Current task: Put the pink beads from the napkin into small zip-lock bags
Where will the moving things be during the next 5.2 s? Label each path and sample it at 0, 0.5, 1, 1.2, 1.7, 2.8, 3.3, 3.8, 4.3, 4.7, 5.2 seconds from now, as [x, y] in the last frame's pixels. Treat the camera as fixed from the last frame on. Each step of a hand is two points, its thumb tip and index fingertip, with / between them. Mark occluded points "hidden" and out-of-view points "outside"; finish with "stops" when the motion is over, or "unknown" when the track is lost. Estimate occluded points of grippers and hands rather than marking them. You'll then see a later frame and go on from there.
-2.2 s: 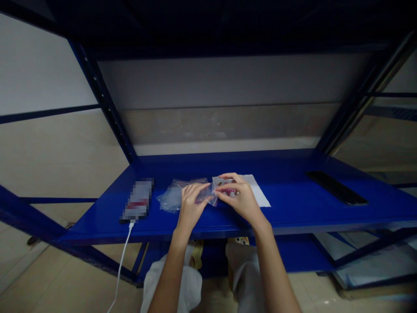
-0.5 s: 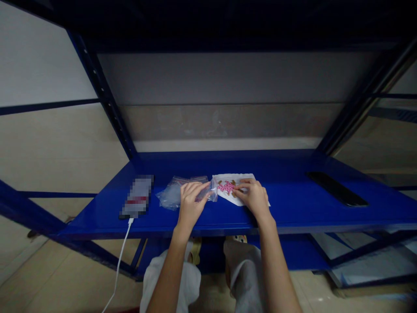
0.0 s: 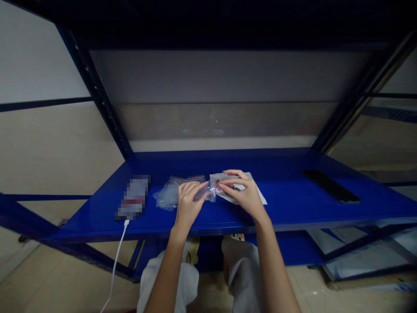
small clear zip-lock bag: [207, 192] [206, 192] [201, 188] [199, 190] [203, 191] [209, 198] [208, 196] [207, 199] [193, 190] [181, 205] [166, 250]
left hand: [210, 193]/[209, 183] [208, 192]/[209, 183] [202, 189]/[203, 180] [202, 188]/[203, 180] [207, 192]/[207, 183] [211, 196]/[212, 188] [209, 195]/[210, 186] [209, 198]/[213, 189] [200, 189]/[200, 183] [173, 186]/[187, 182] [183, 242]/[188, 237]
right hand: [223, 185]/[220, 183] [214, 186]/[210, 187] [233, 186]/[233, 184] [232, 187]/[234, 185] [231, 187]/[232, 186] [228, 188]/[226, 187] [221, 189]/[219, 188] [212, 194]/[210, 195] [242, 191]/[243, 188] [239, 192]/[241, 193] [232, 214]/[230, 213]

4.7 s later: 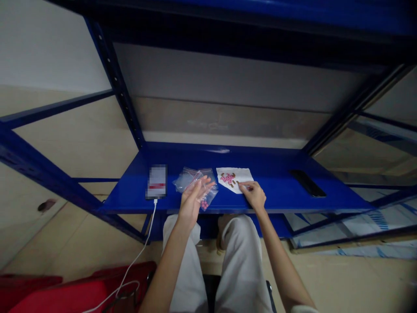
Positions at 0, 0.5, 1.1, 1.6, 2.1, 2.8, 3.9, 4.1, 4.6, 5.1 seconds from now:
small clear zip-lock bag: [205, 193] [202, 221] [225, 236] [191, 232] [192, 181] [217, 167] [224, 181] [222, 185] stops
left hand: [201, 181]/[207, 177] [211, 216]/[213, 213] [219, 232]/[226, 219] [189, 218]/[194, 214] [189, 178]/[197, 170] [217, 165]/[219, 162] [218, 174]/[218, 175] [218, 176]/[219, 178] [220, 178]/[220, 182] [217, 177]/[220, 182]
right hand: [240, 185]/[241, 185] [239, 201]/[237, 200] [223, 231]/[219, 233] [237, 186]/[237, 183] [239, 186]/[238, 184] [238, 186]/[236, 184] [225, 177]/[222, 178] stops

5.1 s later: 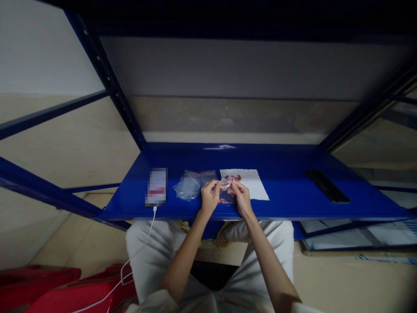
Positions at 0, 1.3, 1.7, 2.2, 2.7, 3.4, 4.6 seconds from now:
small clear zip-lock bag: [225, 192] [227, 193] [208, 184] [212, 180] stops
small clear zip-lock bag: hidden hidden [190, 184] [191, 191] [209, 211] [208, 207] [206, 206]
left hand: [220, 182]/[224, 187] [218, 191]/[220, 186] [194, 190]/[193, 184] [188, 186]/[191, 183] [206, 203]/[206, 204] [205, 205]/[207, 212] [203, 212]/[205, 217]
right hand: [232, 181]/[226, 183] [228, 177]/[224, 179] [210, 169]/[211, 165] [215, 180]/[215, 174] [215, 202]/[210, 196] [208, 208]/[204, 208] [216, 208]/[216, 210]

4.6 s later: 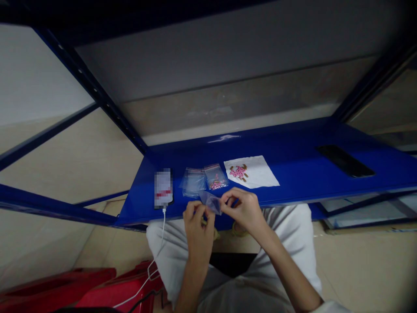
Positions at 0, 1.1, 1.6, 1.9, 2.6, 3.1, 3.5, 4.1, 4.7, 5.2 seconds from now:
small clear zip-lock bag: [211, 203] [219, 205] [216, 182] [220, 176] [217, 175] [217, 178] [216, 175] stops
left hand: [208, 208]/[212, 213] [224, 214]/[218, 197] [219, 187]/[214, 174] [223, 179]/[218, 168] [220, 179]/[212, 168] [222, 180]/[214, 168] [222, 178]/[212, 165] [221, 178]/[212, 165] [221, 178]/[214, 166] [218, 177]/[211, 166]
right hand: [222, 203]/[222, 205] [216, 210]/[212, 202] [246, 171]/[242, 169] [246, 169]/[245, 168] [245, 170]/[245, 169] [224, 175]/[221, 173] [243, 163]/[240, 161] [245, 170]/[243, 169] [223, 175]/[221, 173] [248, 169]/[245, 167]

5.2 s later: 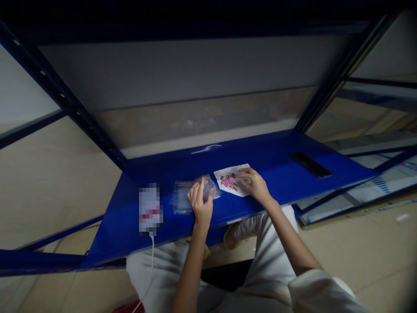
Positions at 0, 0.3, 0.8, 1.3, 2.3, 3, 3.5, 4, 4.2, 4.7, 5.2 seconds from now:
small clear zip-lock bag: [208, 188] [209, 188] [208, 188] [206, 191] [192, 188] [192, 188] [202, 189] [208, 189] stops
left hand: [212, 189]/[204, 178] [213, 189]/[206, 178] [212, 190]/[204, 179] [213, 190]/[205, 182] [194, 190]/[199, 182] [196, 188]/[201, 184] [208, 188]/[204, 180] [212, 189]/[210, 181] [211, 189]/[211, 182] [212, 189]/[214, 183] [212, 189]/[212, 192]
right hand: [238, 178]/[235, 176] [233, 177]/[231, 175] [232, 178]/[232, 176] [231, 177]/[230, 176] [231, 177]/[229, 177] [236, 189]/[234, 187] [235, 185]/[234, 184] [221, 185]/[219, 183] [216, 187]/[213, 186] [227, 179]/[223, 178] [233, 182]/[233, 181]

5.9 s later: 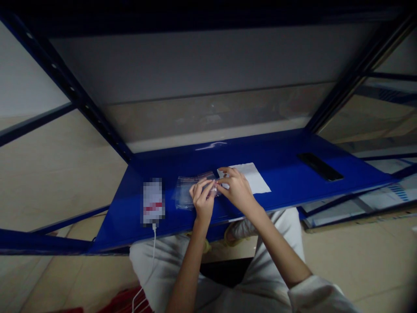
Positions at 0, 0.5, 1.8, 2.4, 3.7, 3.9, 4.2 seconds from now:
small clear zip-lock bag: [211, 190] [209, 186] [216, 188] [218, 193] [221, 197] stops
left hand: [214, 187]/[216, 181] [212, 185]/[214, 181] [217, 188]/[221, 180] [212, 184]/[215, 187] [218, 187]/[218, 190] stops
right hand: [215, 186]/[214, 185] [242, 181]/[241, 179] [222, 185]/[218, 186] [220, 185]/[220, 184] [227, 186]/[229, 192] [226, 187]/[226, 191] [225, 188]/[222, 188]

